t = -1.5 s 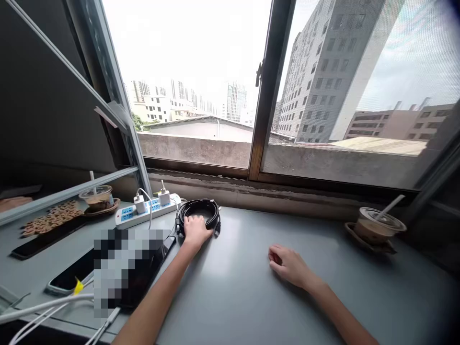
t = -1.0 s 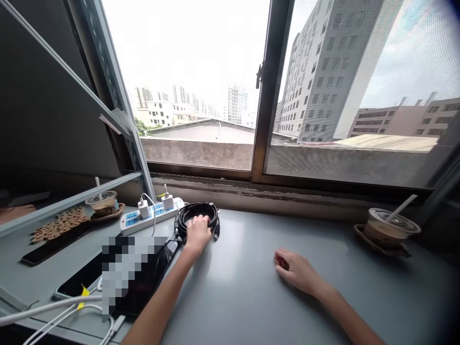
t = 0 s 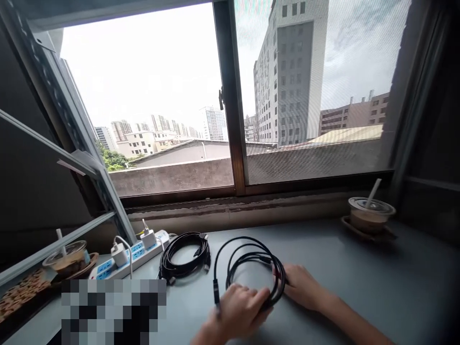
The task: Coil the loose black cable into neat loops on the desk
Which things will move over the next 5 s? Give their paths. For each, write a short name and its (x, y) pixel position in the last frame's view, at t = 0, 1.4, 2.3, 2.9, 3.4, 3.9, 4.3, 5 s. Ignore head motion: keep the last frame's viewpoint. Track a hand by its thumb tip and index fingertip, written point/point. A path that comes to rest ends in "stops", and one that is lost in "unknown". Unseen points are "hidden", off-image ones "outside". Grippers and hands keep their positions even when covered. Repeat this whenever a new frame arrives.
short black HDMI cable: (252, 273) (266, 274) (266, 295) (253, 267) (252, 208) (225, 196) (229, 196) (240, 208)
left hand: (266, 306)/(265, 304) (208, 259)/(209, 259) (260, 293)/(257, 283) (254, 288)/(250, 286) (199, 186)/(217, 195) (180, 178)/(197, 210) (247, 197)/(241, 224) (224, 192)/(227, 183)
right hand: (277, 276)/(279, 284) (307, 247)/(311, 249) (297, 312)/(283, 302) (303, 261)/(298, 280) (312, 151)/(290, 153) (269, 171)/(262, 175) (243, 175)/(238, 182) (237, 188)/(229, 184)

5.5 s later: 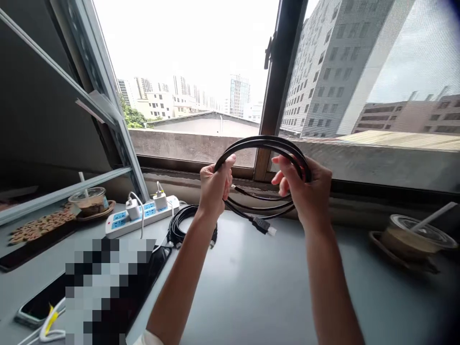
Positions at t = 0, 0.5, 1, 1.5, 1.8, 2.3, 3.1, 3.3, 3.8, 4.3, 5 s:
short black HDMI cable: (262, 177) (271, 165) (279, 172) (280, 155) (266, 169) (272, 175) (276, 180) (281, 182) (284, 186) (270, 190) (271, 195)
left hand: (237, 158)/(224, 186) (241, 159)/(227, 182) (265, 180)/(265, 195) (273, 176)/(263, 188) (245, 151)/(241, 171) (250, 156)/(242, 180) (248, 155)/(262, 172) (251, 154)/(258, 146) (273, 159)/(275, 169) (256, 158)/(256, 155) (267, 164)/(260, 158)
right hand: (280, 159)/(274, 164) (290, 160)/(288, 161) (292, 155)/(284, 154) (302, 154)/(291, 147) (294, 151)/(309, 130) (297, 158)/(314, 128) (305, 151)/(299, 143) (300, 153)/(299, 147) (297, 155)/(294, 153) (288, 165)/(286, 139) (288, 157)/(286, 152)

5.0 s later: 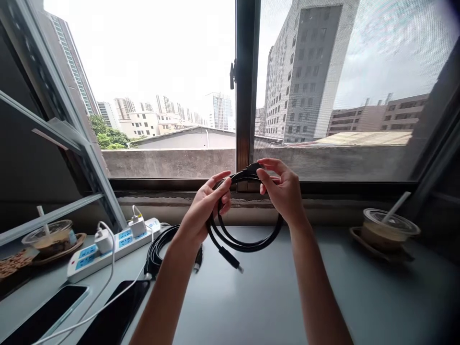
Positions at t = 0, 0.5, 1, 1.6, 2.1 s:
short black HDMI cable: (245, 210) (244, 211) (243, 207) (245, 233) (245, 246)
left hand: (235, 179)/(232, 173) (233, 178)/(235, 183) (236, 190)/(229, 183) (230, 223)/(227, 230) (232, 228)/(226, 227)
right hand: (255, 170)/(256, 165) (256, 171)/(257, 170) (249, 176)/(246, 170) (255, 221)/(257, 224) (255, 231)/(259, 230)

